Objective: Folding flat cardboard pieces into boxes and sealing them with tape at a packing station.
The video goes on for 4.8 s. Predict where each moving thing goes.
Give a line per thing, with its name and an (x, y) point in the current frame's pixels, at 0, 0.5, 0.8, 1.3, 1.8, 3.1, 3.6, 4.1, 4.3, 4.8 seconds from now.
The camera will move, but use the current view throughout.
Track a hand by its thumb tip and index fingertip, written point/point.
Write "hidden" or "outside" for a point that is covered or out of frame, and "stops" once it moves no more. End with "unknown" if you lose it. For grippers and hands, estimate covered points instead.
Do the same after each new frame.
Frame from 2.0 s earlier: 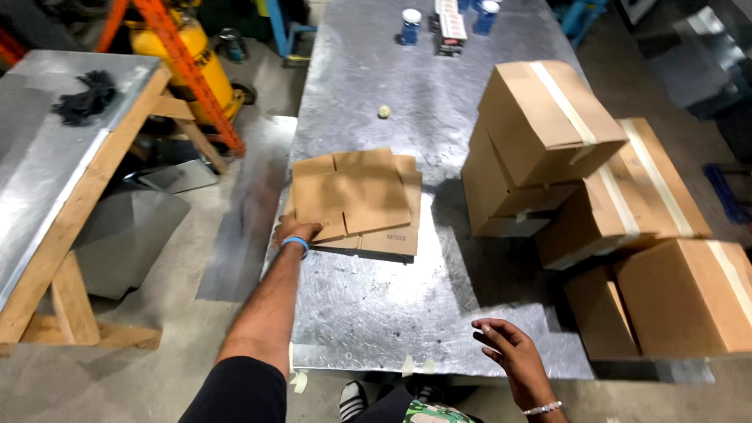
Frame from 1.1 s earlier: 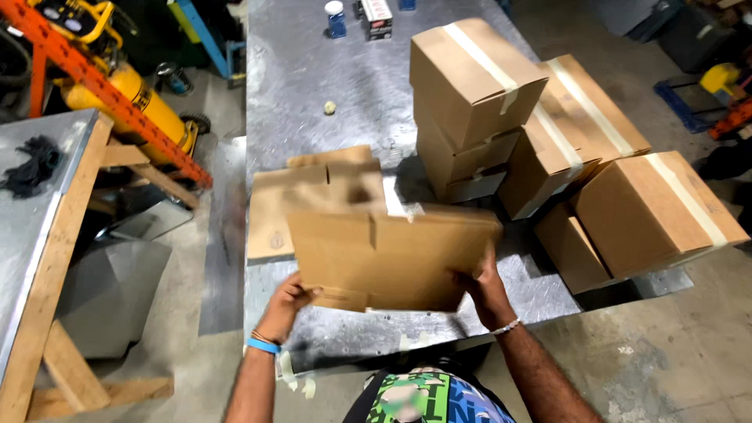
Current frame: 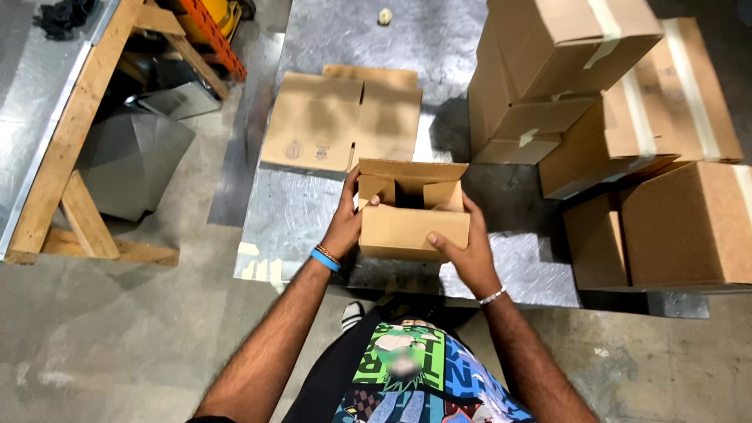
strip of masking tape: (410, 288) (410, 288) (410, 288) (410, 288) (416, 314) (442, 303) (432, 297) (429, 290) (428, 278) (428, 278)
left hand: (379, 199)/(358, 162) (398, 244)/(398, 212) (401, 255)/(404, 209) (403, 257)/(404, 214) (403, 258)/(407, 212) (404, 254)/(407, 210) (404, 254)/(409, 210) (406, 252)/(409, 209) (405, 253)/(407, 209) (392, 265)/(395, 213)
right hand: (427, 239)/(461, 188) (428, 236)/(460, 193) (455, 252)/(471, 235) (418, 313)/(417, 315) (421, 329)/(423, 323) (450, 316)/(446, 305) (429, 292)/(437, 304) (427, 290)/(437, 306) (426, 307)/(448, 309) (439, 186)/(435, 183)

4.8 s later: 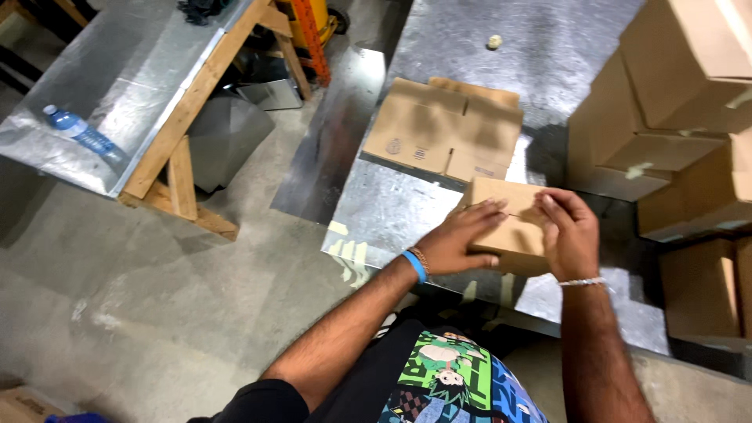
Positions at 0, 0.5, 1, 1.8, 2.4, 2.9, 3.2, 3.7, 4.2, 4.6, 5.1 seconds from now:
strip of masking tape: (338, 228) (339, 231) (339, 228) (284, 194) (529, 190) (510, 186) (503, 183) (502, 187) (504, 192) (509, 197) (521, 204)
left hand: (491, 264)/(504, 216) (351, 239)/(341, 235) (338, 233)/(338, 232) (286, 194)/(289, 193) (545, 184)/(543, 183) (562, 195)/(554, 200) (566, 202)/(562, 205) (466, 177)/(453, 164) (453, 180)/(446, 177) (449, 191)/(436, 181) (456, 195)/(447, 195)
right hand: (554, 197)/(550, 194) (547, 199)/(542, 193) (565, 189)/(548, 189) (562, 190)/(547, 191) (503, 223)/(517, 194) (523, 208)/(522, 200) (533, 202)/(525, 196) (532, 197)/(533, 191) (542, 192)/(543, 190) (542, 199)/(548, 195) (559, 199)/(568, 195)

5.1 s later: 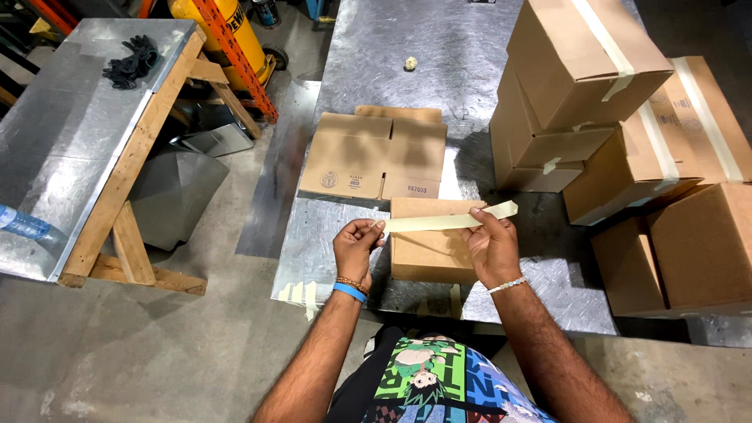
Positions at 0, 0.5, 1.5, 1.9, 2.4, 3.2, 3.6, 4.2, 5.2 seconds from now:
left hand: (382, 222)/(375, 224) (386, 222)/(380, 224) (424, 253)/(419, 217) (421, 257)/(417, 218) (425, 256)/(420, 220) (439, 255)/(411, 217) (434, 256)/(408, 218) (398, 235)/(371, 219) (377, 252)/(373, 225)
right hand: (472, 212)/(480, 206) (468, 215)/(480, 216) (473, 212)/(482, 207) (487, 219)/(493, 216) (487, 232)/(493, 230) (483, 229)/(487, 232) (480, 231)/(470, 244) (504, 228)/(479, 236) (457, 260)/(471, 232)

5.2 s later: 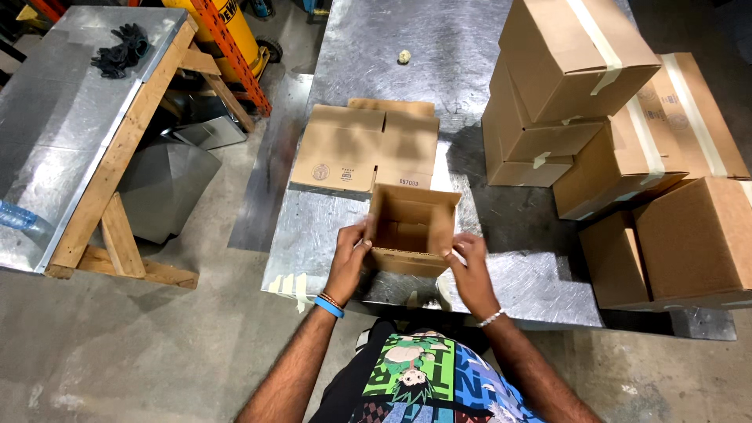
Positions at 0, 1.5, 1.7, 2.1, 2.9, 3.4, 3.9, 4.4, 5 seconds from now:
strip of masking tape: (275, 284) (275, 284) (276, 289) (278, 309) (270, 315) (245, 321) (405, 268) (396, 235) (393, 226)
left hand: (367, 243)/(362, 215) (263, 296)/(262, 294) (294, 307)/(287, 289) (296, 303)/(293, 298) (279, 323)/(276, 326) (258, 320)/(248, 328) (396, 265)/(383, 265) (383, 236)/(369, 232) (354, 238)/(360, 225)
right hand: (445, 251)/(460, 224) (414, 240)/(414, 224) (410, 242)/(412, 222) (406, 239)/(410, 222) (404, 236)/(407, 220) (410, 241)/(410, 224) (414, 221)/(398, 219) (411, 237)/(415, 245) (419, 228)/(421, 236)

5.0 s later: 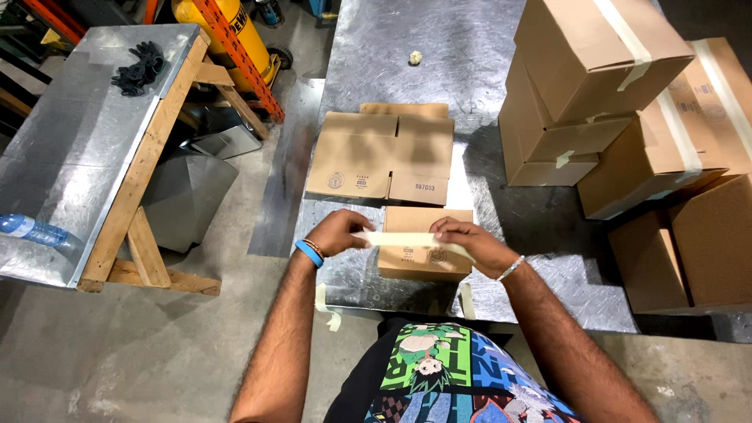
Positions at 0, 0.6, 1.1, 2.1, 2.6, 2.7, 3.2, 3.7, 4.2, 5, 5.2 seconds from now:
strip of masking tape: (409, 240) (416, 236) (424, 238) (427, 236) (427, 237) (426, 237) (431, 232) (437, 228) (433, 232) (420, 230) (416, 217)
left hand: (369, 248)/(375, 234) (375, 231)/(367, 232) (382, 234)/(378, 238) (400, 257)/(404, 222) (402, 260)/(406, 224) (403, 261)/(406, 225) (403, 259)/(407, 223) (402, 258)/(405, 223) (402, 258)/(405, 223) (390, 228)/(389, 227) (375, 221)/(375, 220)
right hand: (435, 237)/(438, 245) (448, 236)/(463, 241) (455, 240)/(470, 242) (449, 237)/(459, 240) (467, 237)/(475, 247) (467, 237)/(476, 247) (458, 229)/(469, 239) (480, 230)/(489, 237) (468, 226)/(471, 235) (453, 209)/(451, 215) (454, 210)/(454, 219)

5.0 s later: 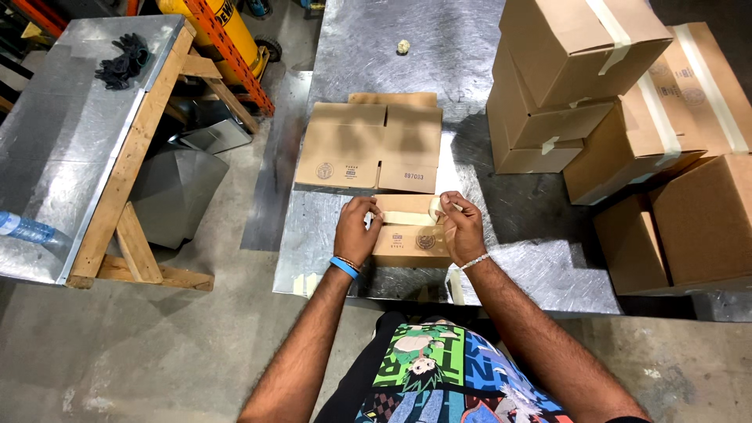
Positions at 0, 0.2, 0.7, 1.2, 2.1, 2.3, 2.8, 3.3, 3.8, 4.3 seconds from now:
left hand: (381, 216)/(379, 215) (365, 209)/(365, 208) (351, 224)/(353, 226) (358, 219)/(360, 223) (364, 217)/(364, 225) (359, 209)/(362, 213) (390, 240)/(390, 208) (391, 241)/(391, 208) (401, 239)/(401, 207) (447, 256)/(417, 213)
right hand: (442, 195)/(440, 201) (443, 197)/(443, 205) (448, 208)/(457, 219) (451, 214)/(459, 221) (448, 213)/(457, 220) (448, 210)/(456, 218) (449, 208)/(457, 220) (446, 221)/(463, 221) (449, 222)/(472, 232) (447, 220)/(464, 232)

